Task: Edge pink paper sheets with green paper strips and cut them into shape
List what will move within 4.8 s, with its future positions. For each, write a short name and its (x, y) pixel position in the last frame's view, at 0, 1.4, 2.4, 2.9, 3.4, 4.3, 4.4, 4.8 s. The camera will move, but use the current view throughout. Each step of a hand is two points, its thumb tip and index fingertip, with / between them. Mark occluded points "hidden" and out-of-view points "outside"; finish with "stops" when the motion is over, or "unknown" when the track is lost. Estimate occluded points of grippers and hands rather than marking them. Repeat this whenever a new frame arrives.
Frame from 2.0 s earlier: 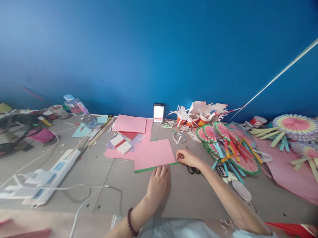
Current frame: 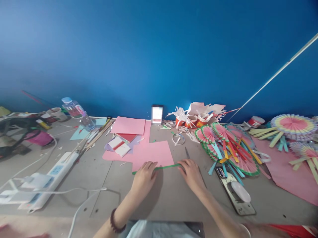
pink paper sheet: (153, 155) (153, 154) (155, 153) (155, 152) (155, 152) (159, 148) stops
long green paper strip: (157, 169) (143, 169) (143, 165) (143, 166) (143, 165) (156, 159) (158, 158) (160, 158)
black-handled scissors: (188, 157) (190, 165) (185, 172) (184, 172) (183, 171) (192, 159) stops
left hand: (152, 171)/(158, 165) (167, 159)/(166, 159) (168, 160)/(167, 161) (168, 160)/(167, 162) (167, 161)/(167, 163) (169, 168)/(175, 170) (169, 167)/(176, 169) (156, 160)/(161, 155)
right hand: (181, 167)/(177, 164) (193, 169)/(194, 169) (185, 176)/(182, 175) (184, 175)/(182, 176) (184, 175)/(183, 176) (194, 162)/(198, 164) stops

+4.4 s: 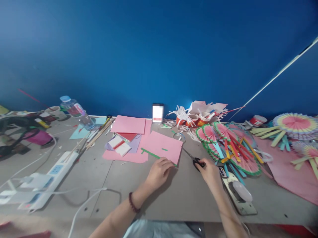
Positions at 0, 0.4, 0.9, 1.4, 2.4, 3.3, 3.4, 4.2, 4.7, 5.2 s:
pink paper sheet: (161, 147) (162, 147) (161, 149) (160, 150) (156, 164) stops
long green paper strip: (158, 157) (160, 158) (166, 159) (167, 160) (172, 174) (173, 172) stops
white tape roll: (179, 137) (179, 137) (179, 137) (179, 137) (179, 137) (179, 137) (179, 139) (180, 136) (167, 145) (167, 149)
left hand: (170, 167)/(177, 168) (157, 159)/(162, 154) (160, 161)/(163, 161) (163, 163)/(165, 162) (166, 166)/(170, 167) (171, 172)/(174, 161) (171, 172)/(173, 161) (171, 168)/(170, 163) (167, 157)/(167, 150) (165, 160)/(169, 159)
right hand: (195, 162)/(199, 165) (197, 161)/(199, 165) (199, 161)/(200, 162) (183, 163)/(180, 157) (174, 161)/(171, 160) (178, 146)/(174, 144) (181, 143)/(178, 140) (182, 139)/(183, 139) (172, 154)/(170, 153) (173, 156)/(168, 154)

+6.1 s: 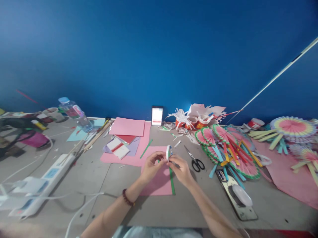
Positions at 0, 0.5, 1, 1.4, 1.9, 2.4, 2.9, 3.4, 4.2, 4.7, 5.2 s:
white tape roll: (169, 153) (170, 152) (173, 151) (171, 154) (173, 151) (170, 156) (172, 155) (175, 154) (182, 147) (184, 151) (185, 152)
left hand: (166, 160)/(165, 155) (163, 158)/(166, 156) (165, 162)/(167, 162) (164, 163)/(168, 165) (164, 160)/(164, 162) (165, 163)/(168, 166) (164, 165)/(169, 164) (163, 162)/(166, 160) (169, 164)/(171, 165) (166, 159)/(165, 157) (166, 161)/(165, 153)
right hand: (168, 163)/(166, 163) (168, 164)/(163, 157) (172, 159)/(168, 156) (171, 161)/(167, 159) (172, 160)/(167, 157) (171, 162)/(169, 165) (172, 162)/(170, 165) (172, 163)/(169, 163) (183, 151)/(180, 150) (176, 154)/(174, 150) (172, 159)/(170, 159)

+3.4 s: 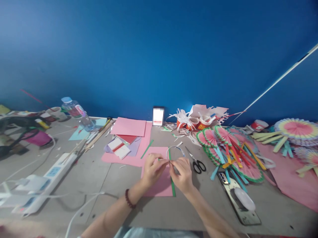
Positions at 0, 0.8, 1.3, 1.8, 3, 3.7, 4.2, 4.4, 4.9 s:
white tape roll: (176, 155) (183, 147) (185, 152) stops
left hand: (164, 163)/(167, 160) (169, 165)/(172, 166) (166, 160)/(165, 158) (166, 161)/(165, 154) (169, 157)/(170, 160) stops
right hand: (172, 164)/(169, 164) (184, 152)/(181, 151) (177, 155)/(175, 151) (173, 160)/(170, 160) (175, 155)/(175, 155) (171, 158)/(174, 157) stops

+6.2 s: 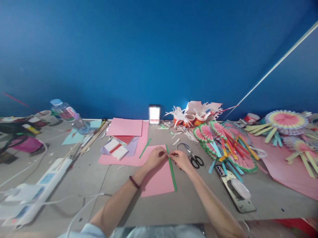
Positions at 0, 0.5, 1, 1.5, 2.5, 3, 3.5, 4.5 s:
right hand: (169, 155)/(169, 156) (169, 155)/(169, 157) (169, 155)/(169, 157) (171, 155)/(170, 156) (170, 157)/(168, 159) (170, 156)/(167, 158) (170, 157)/(168, 161) (177, 151)/(176, 152)

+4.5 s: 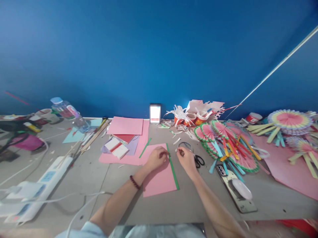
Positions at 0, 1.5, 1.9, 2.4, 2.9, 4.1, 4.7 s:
pink paper sheet: (158, 168) (157, 166) (157, 166) (157, 167) (156, 165) (158, 151) (156, 152)
long green paper strip: (173, 169) (173, 170) (172, 170) (172, 170) (171, 169) (160, 164) (157, 165)
left hand: (163, 156)/(169, 156) (168, 161)/(168, 162) (167, 164)/(168, 162) (166, 171)/(167, 167) (166, 168)/(167, 164) (153, 158)/(164, 151) (140, 144)/(142, 141)
right hand: (178, 151)/(177, 151) (174, 151)/(168, 148) (173, 154)/(167, 148) (174, 154)/(166, 149) (170, 158)/(166, 149) (180, 151)/(175, 146) (174, 155)/(169, 150)

